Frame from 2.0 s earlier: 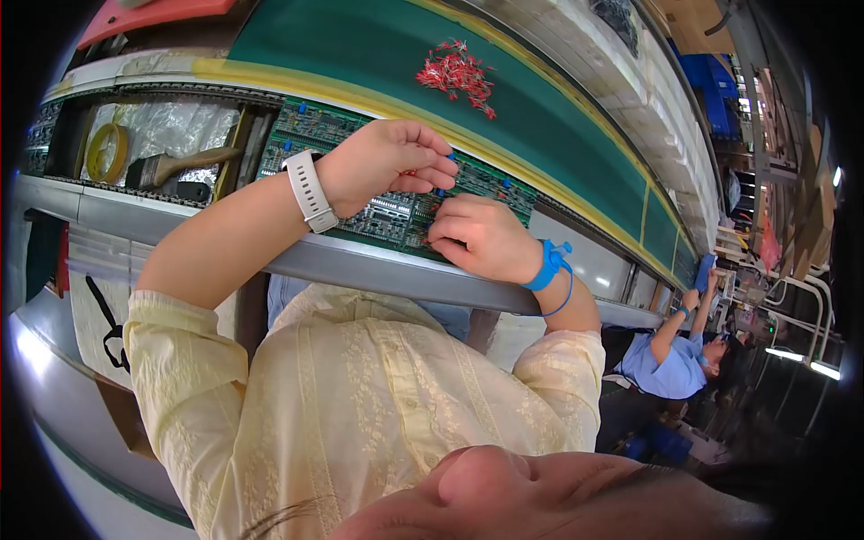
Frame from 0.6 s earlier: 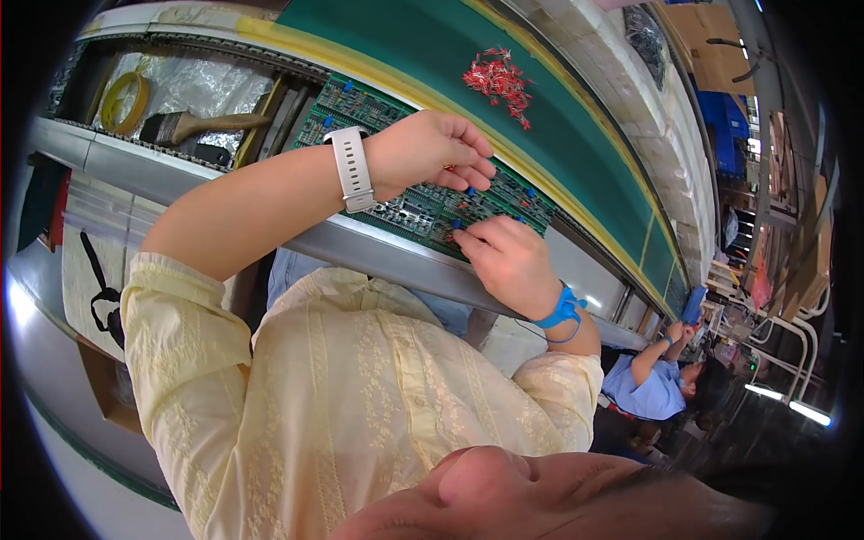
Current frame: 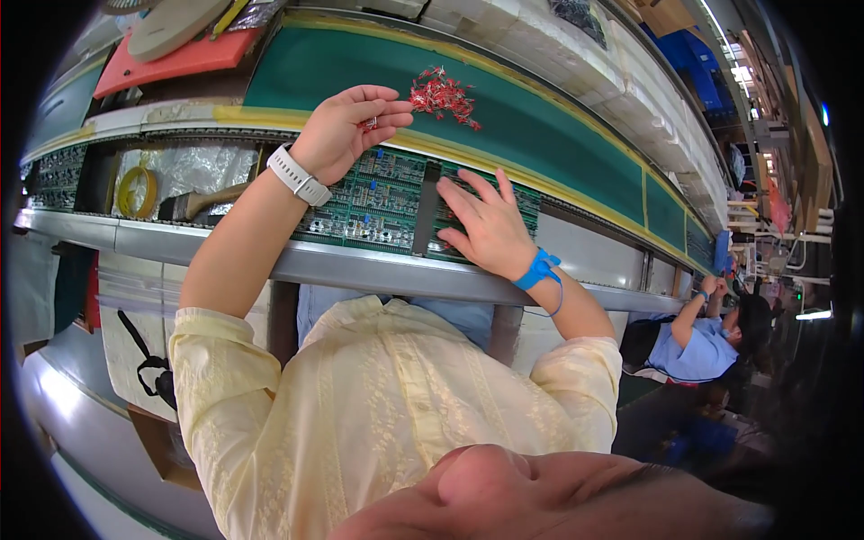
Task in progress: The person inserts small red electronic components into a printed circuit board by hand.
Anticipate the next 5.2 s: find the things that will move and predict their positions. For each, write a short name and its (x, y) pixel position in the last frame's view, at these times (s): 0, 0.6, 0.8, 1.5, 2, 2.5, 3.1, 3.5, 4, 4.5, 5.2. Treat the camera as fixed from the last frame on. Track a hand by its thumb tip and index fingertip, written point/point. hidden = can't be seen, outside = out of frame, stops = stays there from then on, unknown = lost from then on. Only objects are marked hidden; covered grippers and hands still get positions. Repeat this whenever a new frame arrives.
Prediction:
green printed circuit board: (483, 219) (646, 269) stops
green printed circuit board: (367, 198) (367, 198) (367, 198) (420, 210) stops
handful of small red components: (370, 124) (382, 128) (380, 131) (416, 187) (416, 199) (422, 202) (398, 186) (400, 187) (403, 187) stops
left hand: (381, 97)/(395, 94) (380, 83)/(410, 103) (376, 84)/(406, 107) (406, 128)/(443, 166) (432, 161)/(447, 189) (441, 184)/(443, 188) (414, 157)/(426, 161) (417, 160)/(432, 159) (418, 161)/(420, 162) (419, 160)/(424, 162) (425, 163)/(440, 164)
right hand: (445, 232)/(440, 184) (613, 239)/(623, 229) (506, 221)/(504, 196) (439, 213)/(432, 199) (442, 187)/(442, 180) (465, 175)/(464, 169) (456, 192)/(454, 186) (455, 191)/(451, 185) (456, 190)/(453, 185) (458, 190)/(452, 182) (457, 187)/(453, 177)

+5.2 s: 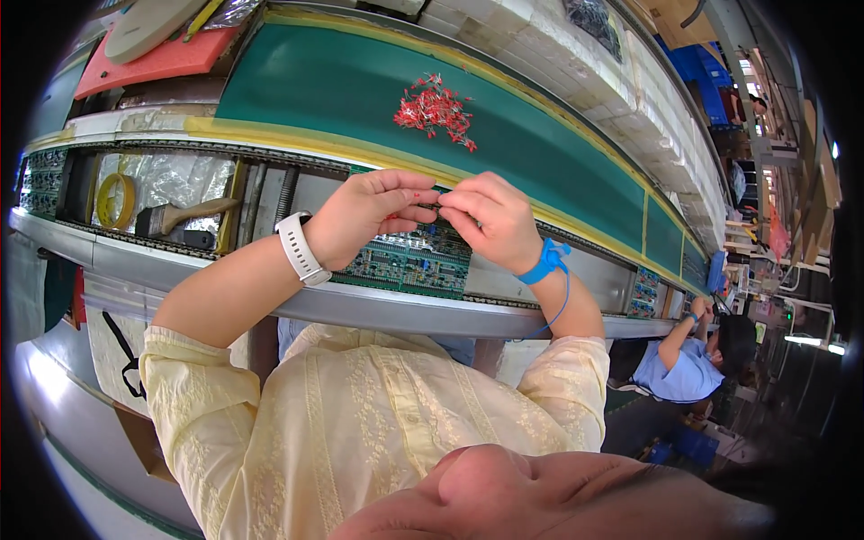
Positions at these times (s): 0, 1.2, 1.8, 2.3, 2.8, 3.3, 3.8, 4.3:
left hand: (413, 189)/(430, 188) (433, 217)/(435, 230) (409, 173)/(419, 179) (407, 174)/(418, 175) (412, 178)/(422, 182) (412, 187)/(417, 188) (423, 204)/(425, 193) (428, 215)/(432, 201)

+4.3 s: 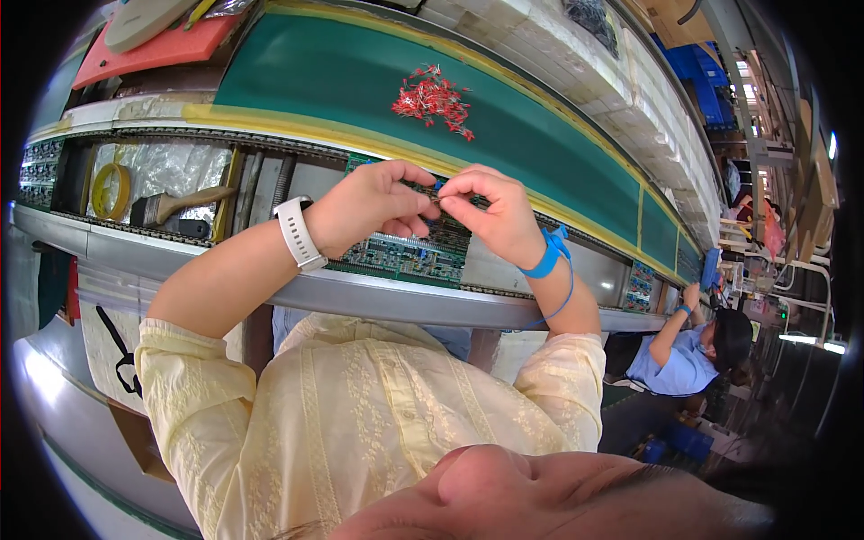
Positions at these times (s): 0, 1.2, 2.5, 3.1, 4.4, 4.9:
left hand: (425, 202)/(428, 189) (402, 167)/(414, 168) (421, 173)/(426, 179) (417, 172)/(421, 179) (433, 196)/(436, 212) (405, 169)/(417, 163)
right hand: (445, 207)/(442, 202) (440, 236)/(437, 235) (443, 238)/(430, 234) (442, 239)/(431, 234) (444, 208)/(445, 201) (437, 235)/(434, 229)

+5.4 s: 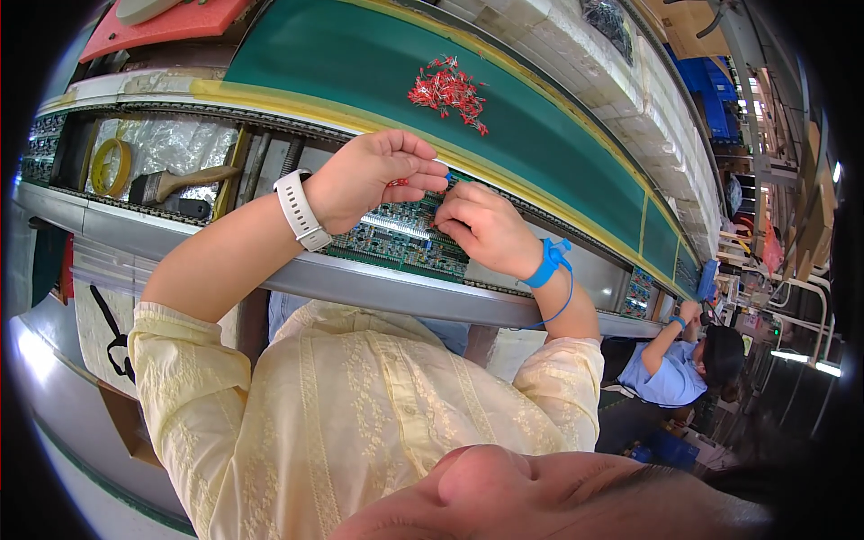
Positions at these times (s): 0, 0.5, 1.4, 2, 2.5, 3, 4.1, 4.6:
handful of small red components: (396, 182) (397, 186) (403, 183) (413, 201) (415, 209) hidden (409, 195) (409, 196)
left hand: (419, 156)/(431, 156) (423, 162)/(432, 160) (422, 146)/(437, 161) (419, 141)/(452, 180) (433, 156)/(463, 190) (448, 207)/(443, 213) (438, 178)/(442, 176) (437, 176)/(442, 171)
right hand: (446, 227)/(443, 223) (444, 224)/(443, 222) (448, 233)/(439, 228) (433, 224)/(432, 211) (428, 213)/(432, 207) (458, 209)/(456, 200) (436, 259)/(436, 255) (434, 260)/(432, 256)

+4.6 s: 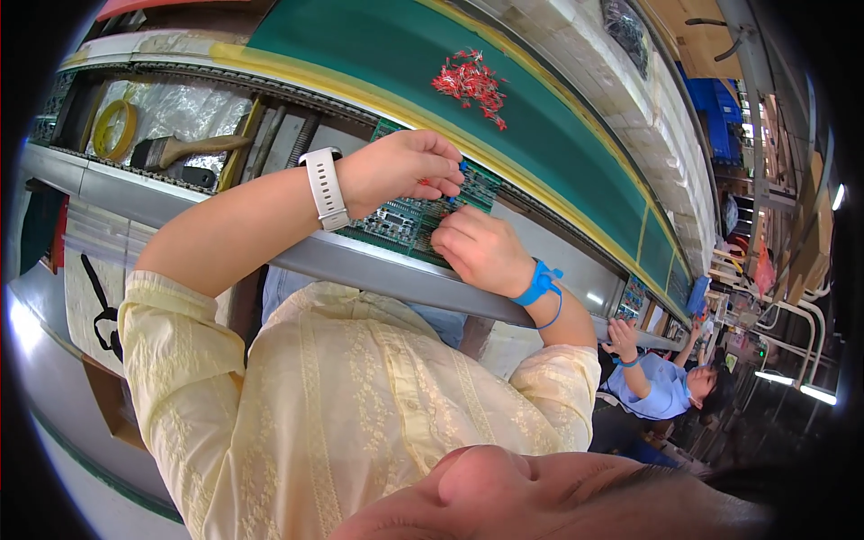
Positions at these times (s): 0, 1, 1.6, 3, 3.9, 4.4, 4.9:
left hand: (454, 164)/(459, 161) (453, 127)/(466, 169) (458, 143)/(477, 182) (452, 156)/(457, 164) (454, 160)/(457, 163) (456, 159)/(461, 164) (433, 111)/(462, 154)
right hand: (441, 249)/(440, 244) (446, 253)/(442, 246) (441, 212)/(437, 202) (446, 249)/(445, 246) (443, 249)/(444, 247) (449, 258)/(442, 251) (432, 194)/(426, 179)

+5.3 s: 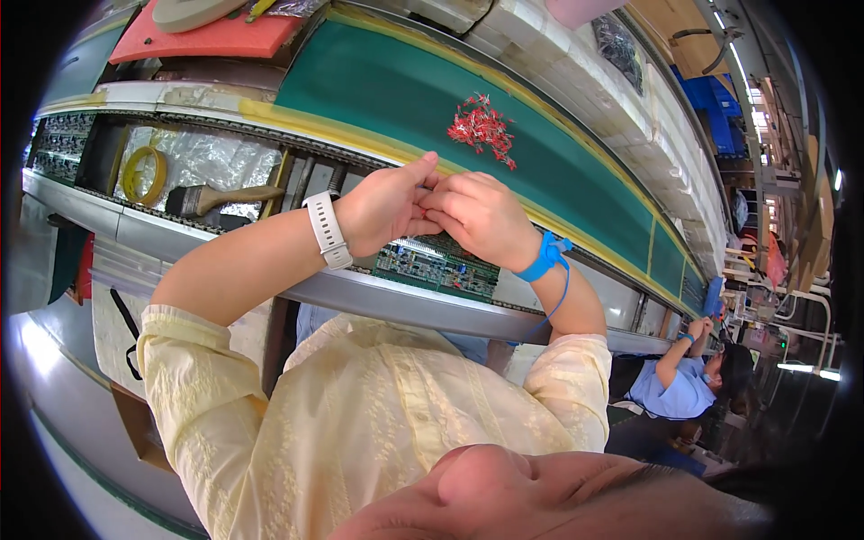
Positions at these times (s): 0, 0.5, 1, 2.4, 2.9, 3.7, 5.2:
left hand: (425, 154)/(454, 189) (420, 196)/(422, 210) (414, 172)/(417, 182) (399, 152)/(405, 159) (402, 162)/(410, 163) (411, 163)/(417, 163) (408, 169)/(411, 170)
right hand: (434, 219)/(425, 208) (434, 212)/(433, 201) (435, 182)/(434, 173) (429, 202)/(430, 200) (426, 204)/(426, 201) (439, 205)/(431, 203) (438, 199)/(436, 194)

